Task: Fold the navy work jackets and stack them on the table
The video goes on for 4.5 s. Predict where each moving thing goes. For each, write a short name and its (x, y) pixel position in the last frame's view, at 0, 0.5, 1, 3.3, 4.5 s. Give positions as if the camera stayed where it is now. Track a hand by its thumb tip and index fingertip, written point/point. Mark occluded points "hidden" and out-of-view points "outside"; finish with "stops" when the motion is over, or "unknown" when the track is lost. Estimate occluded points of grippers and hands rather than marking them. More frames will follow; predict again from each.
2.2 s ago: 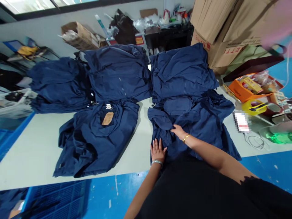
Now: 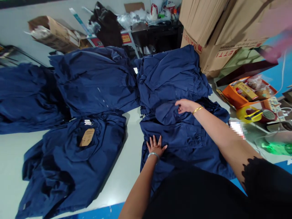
right hand: (173, 103)/(175, 106) (190, 93)/(183, 95) (192, 116)/(190, 116) (191, 126)/(189, 123) (172, 114)/(174, 110)

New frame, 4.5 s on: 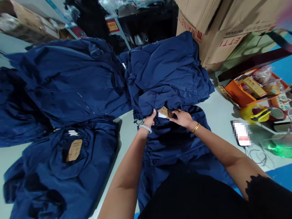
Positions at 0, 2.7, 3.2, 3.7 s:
left hand: (156, 109)/(157, 118) (162, 123)/(165, 118) unknown
right hand: (170, 119)/(172, 113) (175, 116)/(174, 113) (176, 125)/(175, 126) (179, 126)/(175, 125)

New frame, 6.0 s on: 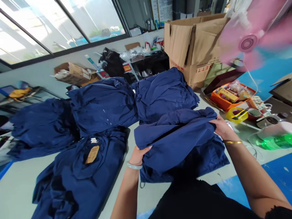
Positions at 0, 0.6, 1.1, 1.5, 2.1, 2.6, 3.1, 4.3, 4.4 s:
navy work jacket: (179, 143) (178, 118) (160, 90) (161, 96) (161, 97) (165, 94) stops
navy work jacket: (82, 178) (82, 178) (82, 178) (82, 178) (82, 178) (82, 178) (87, 183) (122, 167) (132, 161)
left hand: (151, 146)/(149, 138) (149, 123)/(143, 116) (139, 80)/(130, 77) (151, 90)/(146, 86) (154, 86)/(149, 84) (149, 95)/(147, 90) (111, 164)/(101, 164) (135, 183)/(131, 168) (131, 192)/(128, 170)
right hand: (207, 120)/(206, 113) (202, 98)/(204, 91) unknown

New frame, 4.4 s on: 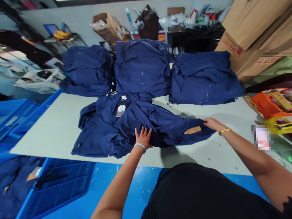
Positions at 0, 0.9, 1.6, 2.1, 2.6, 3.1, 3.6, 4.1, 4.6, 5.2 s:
navy work jacket: (155, 125) (179, 127) (185, 129) (196, 132) (197, 134) (196, 138) (197, 138) (189, 117) (194, 125) (198, 130)
left hand: (153, 146)/(153, 130) (203, 132)/(202, 131) (173, 133)/(166, 126) (179, 144)/(178, 138) (178, 148)/(179, 139) (181, 126)/(181, 123) (178, 116)/(176, 117) (179, 116)/(175, 108) (178, 135)/(175, 128) (183, 138)/(179, 130)

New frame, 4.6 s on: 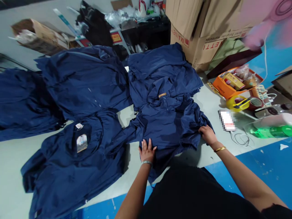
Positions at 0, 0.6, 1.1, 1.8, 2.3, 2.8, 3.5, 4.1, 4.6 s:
navy work jacket: (168, 129) (172, 134) (175, 139) (176, 134) (173, 136) (171, 137) (172, 140) (172, 136) (167, 135)
left hand: (154, 147)/(149, 140) (159, 148)/(153, 141) (158, 151)/(152, 143) (143, 150)/(142, 145) (107, 146)/(106, 145) (105, 139)/(108, 138) (142, 141)/(140, 135) (150, 132)/(144, 125) (152, 133)/(147, 126)
right hand: (203, 134)/(197, 132) (187, 142)/(188, 135) (209, 108)/(215, 98) (189, 145)/(187, 138) (179, 145)/(175, 138) (160, 143)/(159, 140) (173, 134)/(174, 130) (185, 126)/(186, 122) (178, 132)/(178, 124)

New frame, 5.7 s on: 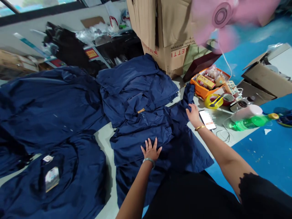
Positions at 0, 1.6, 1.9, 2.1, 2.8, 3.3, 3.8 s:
navy work jacket: (155, 143) (154, 151) (156, 148) (153, 150) (155, 153) (154, 151) (153, 149)
left hand: (160, 147)/(155, 139) (125, 162)/(129, 157) unknown
right hand: (187, 109)/(188, 104) (174, 135)/(174, 128) (170, 130)/(170, 125) (165, 127)/(164, 122) (168, 133)/(167, 126) (147, 123)/(143, 120) (147, 129)/(144, 130)

